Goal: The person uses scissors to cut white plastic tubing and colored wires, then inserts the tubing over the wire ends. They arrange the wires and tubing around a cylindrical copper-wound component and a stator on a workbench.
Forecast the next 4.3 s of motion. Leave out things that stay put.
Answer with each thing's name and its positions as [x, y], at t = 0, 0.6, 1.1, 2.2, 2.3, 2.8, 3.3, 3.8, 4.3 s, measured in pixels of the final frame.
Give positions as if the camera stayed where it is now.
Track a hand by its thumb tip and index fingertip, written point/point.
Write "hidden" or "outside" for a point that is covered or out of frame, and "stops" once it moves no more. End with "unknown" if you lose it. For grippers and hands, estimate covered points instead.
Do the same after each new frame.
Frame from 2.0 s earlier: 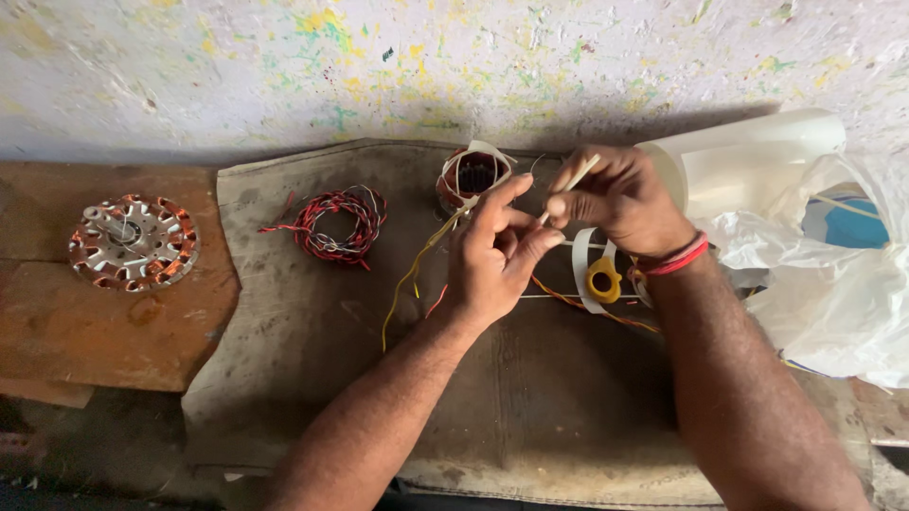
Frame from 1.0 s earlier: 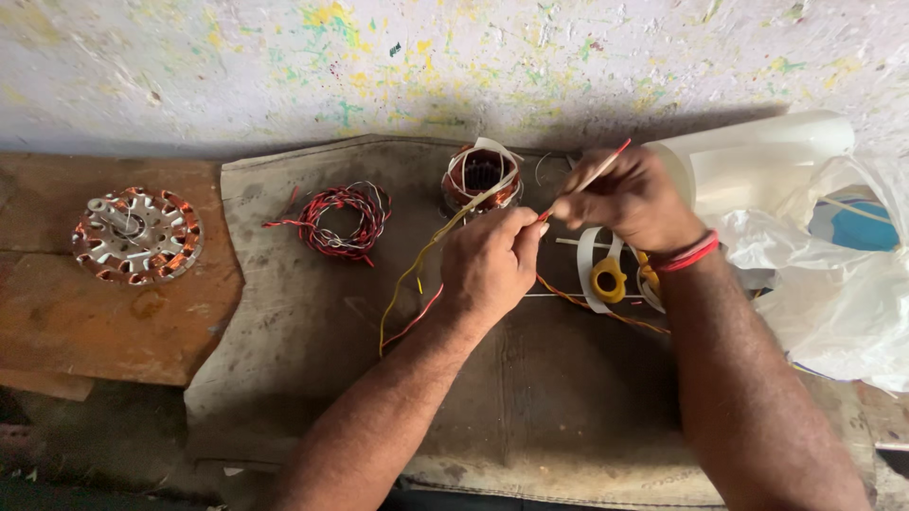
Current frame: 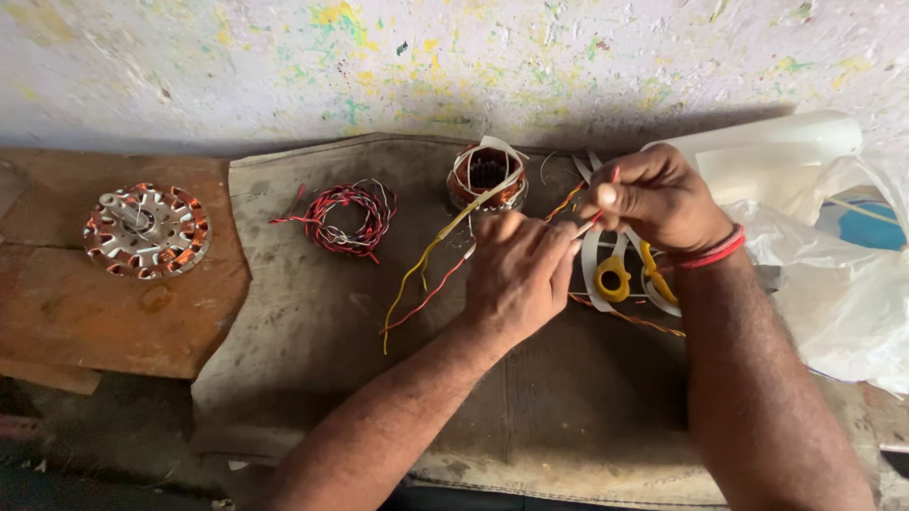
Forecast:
white insulating sleeve tube: [585, 227] [515, 269] [514, 271] [481, 263] [479, 261] [473, 251] [465, 240] [456, 225] [456, 225]
red lead wire: [604, 199] [589, 293] [584, 303] [573, 336] [572, 335] [505, 291] [496, 316] stops
left hand: [577, 245]/[574, 228] [520, 277]/[518, 265] [513, 278]/[511, 261] [488, 254]/[485, 240] [487, 251]/[483, 237] [484, 245]/[483, 234] [490, 245]/[486, 230] [511, 225]/[513, 134] [508, 220]/[540, 135]
right hand: [600, 187]/[591, 206] [601, 160]/[615, 145] [552, 295]/[556, 283] [534, 328]/[530, 324] [533, 326]/[529, 322] [537, 321]/[527, 310] [522, 222]/[536, 209] [544, 213]/[536, 164] [543, 221]/[527, 144]

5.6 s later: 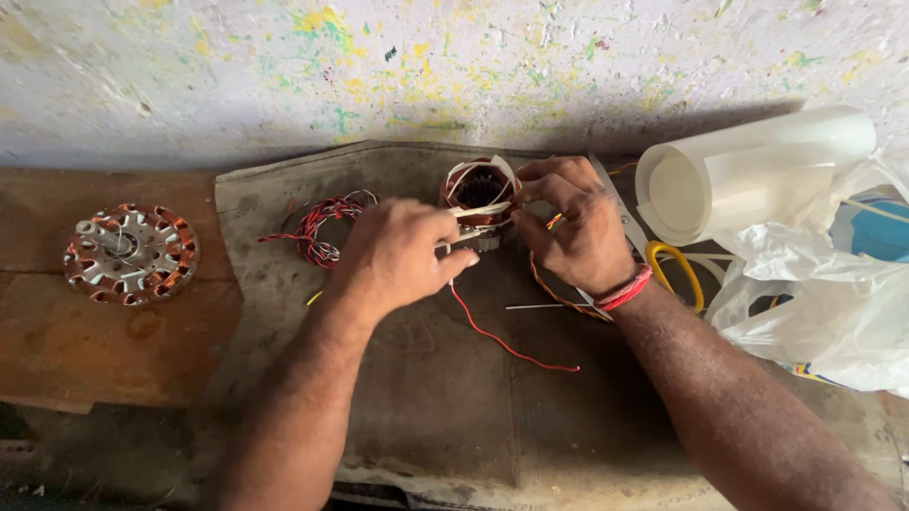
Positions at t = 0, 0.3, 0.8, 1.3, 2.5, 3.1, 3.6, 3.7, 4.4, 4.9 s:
white insulating sleeve tube: [449, 255] [449, 255] [449, 255] hidden [443, 274] hidden hidden hidden hidden hidden
left hand: [469, 258]/[446, 239] [456, 260]/[436, 245] [432, 256]/[426, 248] [470, 249]/[463, 234] [473, 214]/[475, 207] [480, 222]/[478, 217] stops
right hand: [521, 219]/[521, 195] [520, 219]/[520, 200] [511, 233]/[512, 203] [498, 243]/[502, 210] [495, 227]/[496, 201] [501, 225]/[504, 212] [509, 245]/[495, 176] [504, 246]/[489, 180] [520, 214]/[507, 187] [509, 209]/[513, 203]

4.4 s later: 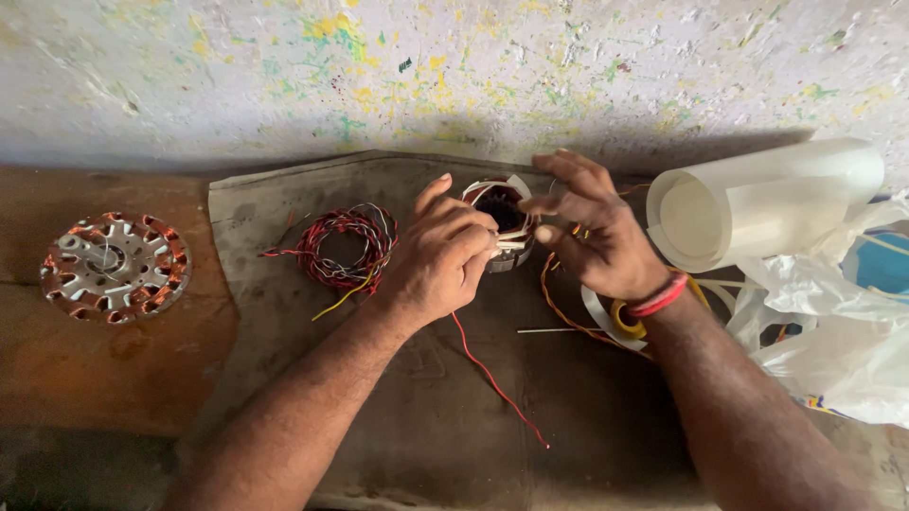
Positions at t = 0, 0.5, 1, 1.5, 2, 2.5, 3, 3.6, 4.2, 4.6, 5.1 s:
right hand: [535, 238]/[522, 210] [522, 231]/[527, 225] [527, 227]/[541, 183] [529, 211]/[533, 171] [525, 212]/[522, 187] [527, 207]/[531, 162] [503, 205]/[481, 167] [500, 214]/[471, 183] [501, 214]/[472, 185] [498, 212]/[474, 187] [519, 270]/[516, 218]

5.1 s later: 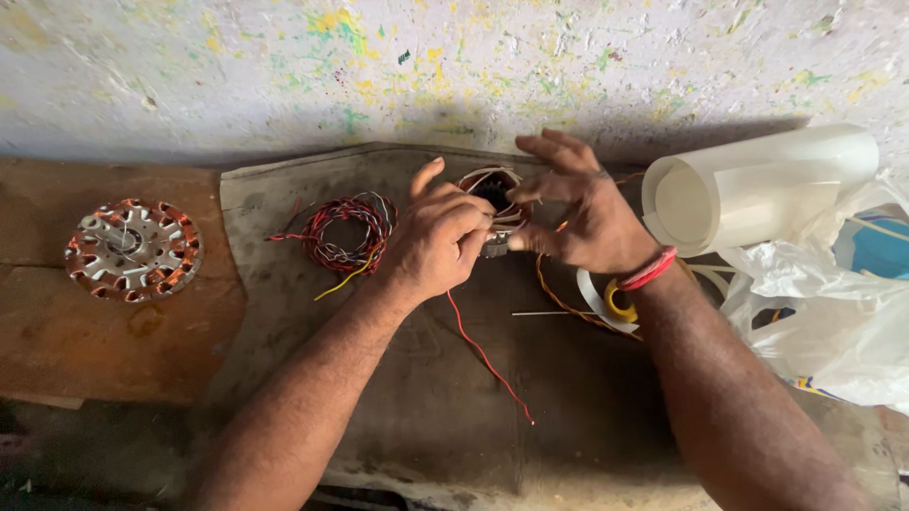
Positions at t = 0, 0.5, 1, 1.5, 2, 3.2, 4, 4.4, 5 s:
roll of translucent white plastic sheet: [757, 189] [757, 189] [757, 189] [757, 189] [757, 189] [757, 189] [796, 183] [806, 179] [775, 191]
left hand: [485, 224]/[480, 229] [487, 228]/[483, 228] [469, 235]/[480, 207] [463, 219]/[479, 213] [465, 222]/[483, 221] [477, 222]/[471, 227] [478, 227]/[472, 226] [477, 228]/[473, 228] [484, 232]/[479, 224]
right hand: [513, 250]/[510, 201] [499, 241]/[501, 217] [504, 236]/[505, 220] [503, 236]/[504, 220] [501, 236]/[505, 220] [497, 235]/[499, 215] [661, 164]/[715, 182] [725, 133]/[780, 120] [602, 231]/[627, 209]

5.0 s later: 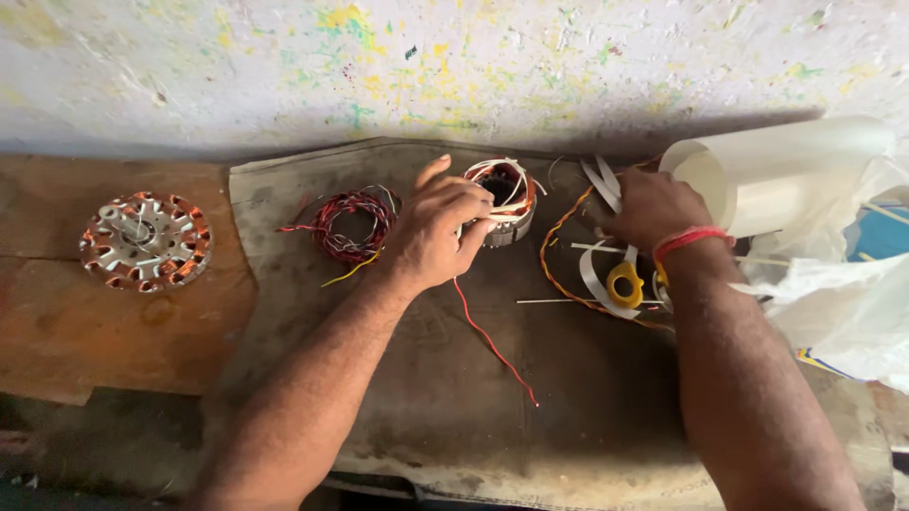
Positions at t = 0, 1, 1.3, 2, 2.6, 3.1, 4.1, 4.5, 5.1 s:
cylindrical copper-wound stator with leads: [500, 200] [492, 204] [492, 204] [492, 204] [492, 204] [492, 204] [496, 202] [455, 195] [319, 180]
flat round fan stator with shaft: [145, 243] [145, 243] [145, 243] [139, 239] [337, 298] [563, 308] [563, 294] stops
white insulating sleeve tube: hidden [455, 251] [455, 251] [455, 251] [455, 251] [455, 251] [455, 251] [414, 240] [307, 231]
red lead wire: [493, 346] [493, 346] [493, 346] [493, 346] [493, 346] [493, 346] [493, 346] [466, 337] [374, 296]
coil of red, black and white wire: [355, 226] [355, 226] [355, 226] [355, 226] [355, 226] [355, 226] [368, 235] [372, 237] [280, 240]
left hand: [487, 223]/[482, 216] [221, 199]/[169, 166] [148, 221]/[87, 182] [112, 206]/[111, 217] [303, 244]/[312, 224] [593, 268]/[604, 209] [487, 196]/[460, 187] [432, 180]/[420, 180] [311, 177]/[277, 162]
right hand: [602, 223]/[627, 201] [601, 229]/[609, 200] [601, 228]/[605, 197] [606, 219]/[608, 194] [562, 235]/[572, 227] [646, 214]/[652, 204] [610, 193]/[627, 172] [607, 191]/[626, 172] [602, 189]/[617, 171]

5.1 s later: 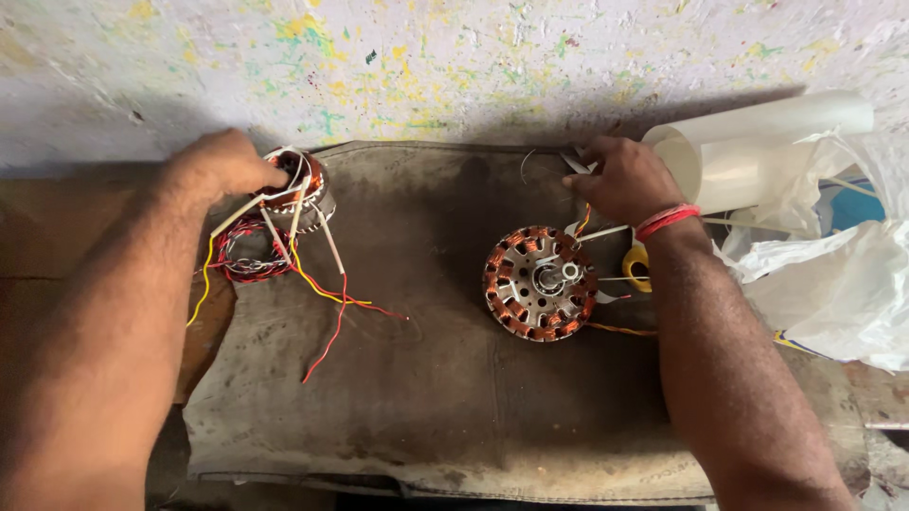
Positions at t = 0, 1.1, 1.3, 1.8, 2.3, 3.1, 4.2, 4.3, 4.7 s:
flat round fan stator with shaft: [540, 284] [479, 215] [468, 217] [465, 212] stops
left hand: [284, 184]/[250, 171] [502, 201]/[492, 183] [479, 229]/[459, 196] [478, 225]/[463, 218] [415, 236]/[400, 235] [516, 280]/[515, 236] [557, 330]/[558, 323] [504, 245]/[505, 238] [500, 200]/[481, 192]
right hand: [572, 182]/[586, 163] [503, 206]/[504, 189] [498, 225]/[495, 205] [500, 234]/[500, 220] [554, 246]/[560, 242] [561, 252]/[555, 247] [568, 162]/[580, 156] [568, 152]/[578, 150] [626, 85]/[612, 107]

